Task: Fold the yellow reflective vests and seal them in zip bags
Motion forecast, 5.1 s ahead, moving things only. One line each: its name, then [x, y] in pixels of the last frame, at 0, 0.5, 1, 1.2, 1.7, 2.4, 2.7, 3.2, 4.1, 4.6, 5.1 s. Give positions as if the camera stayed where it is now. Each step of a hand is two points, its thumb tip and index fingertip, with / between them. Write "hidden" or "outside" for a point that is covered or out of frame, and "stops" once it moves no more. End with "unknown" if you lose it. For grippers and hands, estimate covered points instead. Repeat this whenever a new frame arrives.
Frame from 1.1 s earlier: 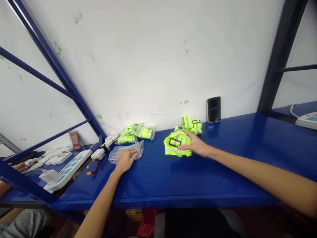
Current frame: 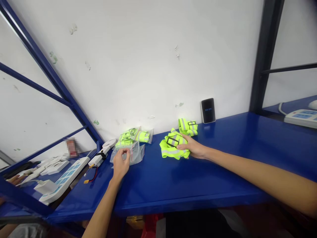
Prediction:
yellow reflective vest: [174, 145] [175, 143] [176, 152] [175, 151] [175, 150] [176, 154] [177, 148] [176, 149] [175, 149] [174, 145] [175, 143]
clear zip bag: [128, 151] [150, 140] [148, 147] [146, 148] [144, 146] [149, 145] [156, 137] [156, 140] [155, 142] [154, 141] [151, 145]
left hand: [130, 151]/[131, 152] [158, 141]/[160, 141] [159, 144]/[162, 139] [159, 144]/[163, 141] [160, 144]/[163, 141] [163, 148]/[167, 141] [164, 146]/[163, 140] [165, 148]/[165, 152] [165, 147]/[166, 150] [165, 147]/[166, 148] [165, 148]/[168, 148]
right hand: [176, 148]/[172, 134] [177, 145]/[172, 134] [177, 159]/[168, 141] [176, 158]/[170, 138] [173, 152]/[172, 139] [176, 161]/[171, 143] [177, 156]/[172, 139] [180, 156]/[170, 143] [182, 154]/[170, 148] [184, 148]/[170, 143] [183, 148]/[169, 139]

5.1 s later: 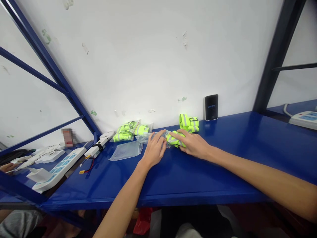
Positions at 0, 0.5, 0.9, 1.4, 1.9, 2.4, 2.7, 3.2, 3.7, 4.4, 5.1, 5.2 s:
clear zip bag: [151, 138] [151, 140] [150, 144] [152, 143] [158, 121] [160, 120] [163, 124] [167, 130] [169, 135] [169, 134] [172, 137] [172, 138]
left hand: [165, 143]/[167, 143] [169, 146]/[170, 142] [171, 148]/[169, 135] [174, 149]/[171, 136] [160, 137]/[160, 139] [163, 139]/[165, 140] [167, 142]/[168, 145] [171, 146]/[170, 150] [174, 149]/[173, 153] [170, 143]/[165, 148] [165, 140]/[162, 148] [166, 142]/[163, 145]
right hand: [183, 144]/[170, 133] [182, 146]/[171, 131] [185, 146]/[171, 137] [182, 148]/[168, 134] [175, 143]/[176, 128] [175, 141]/[177, 127] [176, 137]/[179, 126] [177, 137]/[180, 132] [177, 135]/[181, 134] [179, 146]/[175, 132] [179, 135]/[179, 140] [178, 139]/[179, 141]

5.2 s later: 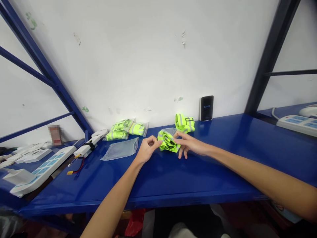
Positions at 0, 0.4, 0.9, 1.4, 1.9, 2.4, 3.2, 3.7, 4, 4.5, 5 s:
yellow reflective vest: [169, 141] [168, 141] [166, 141] [165, 141] [165, 139] [165, 140] [160, 150] [154, 152] [154, 156] stops
clear zip bag: [168, 138] [168, 137] [166, 138] [165, 139] [165, 140] [165, 141] [162, 151] [156, 151] [156, 154] [156, 155] [157, 156]
left hand: [162, 142]/[158, 145] [165, 143]/[163, 136] [160, 140]/[160, 142] [158, 138]/[158, 139] [161, 145]/[164, 142] [162, 148]/[166, 145] [167, 138]/[170, 134] [166, 137]/[162, 138] [165, 135]/[161, 141] [164, 133]/[164, 136] [164, 134]/[165, 136]
right hand: [174, 139]/[175, 141] [171, 144]/[173, 142] [169, 138]/[171, 140] [165, 149]/[170, 144] [170, 142]/[172, 144] [167, 143]/[173, 144] [171, 143]/[166, 138] [175, 141]/[169, 137] [169, 137]/[167, 136] [168, 141]/[169, 141] [166, 142]/[166, 144]

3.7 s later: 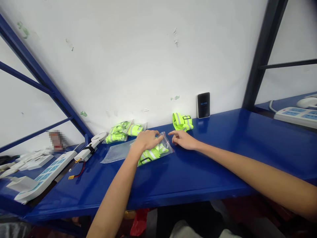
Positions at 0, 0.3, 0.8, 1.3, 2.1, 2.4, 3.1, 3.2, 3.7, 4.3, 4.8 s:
yellow reflective vest: [153, 153] [153, 156] [154, 157] [154, 158] [156, 158] [155, 157] [152, 158] stops
right hand: [173, 140]/[168, 137] [166, 137]/[164, 136] [165, 141]/[167, 141] [164, 142]/[164, 144] [164, 140]/[165, 143] [166, 143]/[167, 146] [163, 143]/[163, 145] [164, 144]/[164, 145] [164, 142]/[168, 145] [164, 137]/[165, 139] [164, 138]/[165, 141]

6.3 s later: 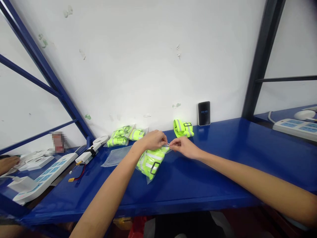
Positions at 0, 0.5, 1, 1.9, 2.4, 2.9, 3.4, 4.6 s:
yellow reflective vest: [151, 162] [153, 162] [153, 162] [154, 163] [152, 164] [155, 148] [151, 135] [151, 133]
clear zip bag: [151, 161] [153, 161] [153, 161] [154, 162] [152, 163] [155, 147] [151, 135] [152, 132]
yellow reflective vest: [183, 129] [183, 129] [183, 129] [183, 129] [183, 129] [183, 129] [183, 129] [173, 146]
left hand: [166, 143]/[167, 145] [168, 146]/[168, 148] [168, 147]/[168, 148] [168, 145]/[168, 146] [167, 148]/[165, 150] [134, 130]/[136, 130] [139, 145]/[139, 147] [168, 148]/[171, 136]
right hand: [170, 147]/[169, 149] [170, 149]/[170, 150] [170, 150]/[170, 150] [170, 148]/[171, 149] [169, 149]/[170, 152] [171, 134]/[172, 135] [160, 134]/[158, 127] [180, 144]/[174, 134]

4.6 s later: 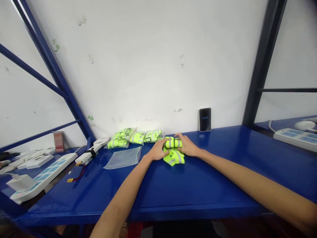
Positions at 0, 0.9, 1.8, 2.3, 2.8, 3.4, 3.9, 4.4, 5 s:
yellow reflective vest: [173, 151] [177, 177] [181, 181] [176, 179] [179, 182] [181, 184] [183, 186] [182, 186] [177, 186]
left hand: [169, 153]/[171, 140] [169, 143]/[165, 139] [169, 146]/[167, 135] unknown
right hand: [180, 149]/[175, 138] [175, 144]/[169, 148] [180, 137]/[175, 143] [175, 150]/[176, 131] [179, 145]/[174, 136] [179, 143]/[177, 134] [180, 143]/[175, 141] [178, 146]/[176, 133] [175, 150]/[173, 136]

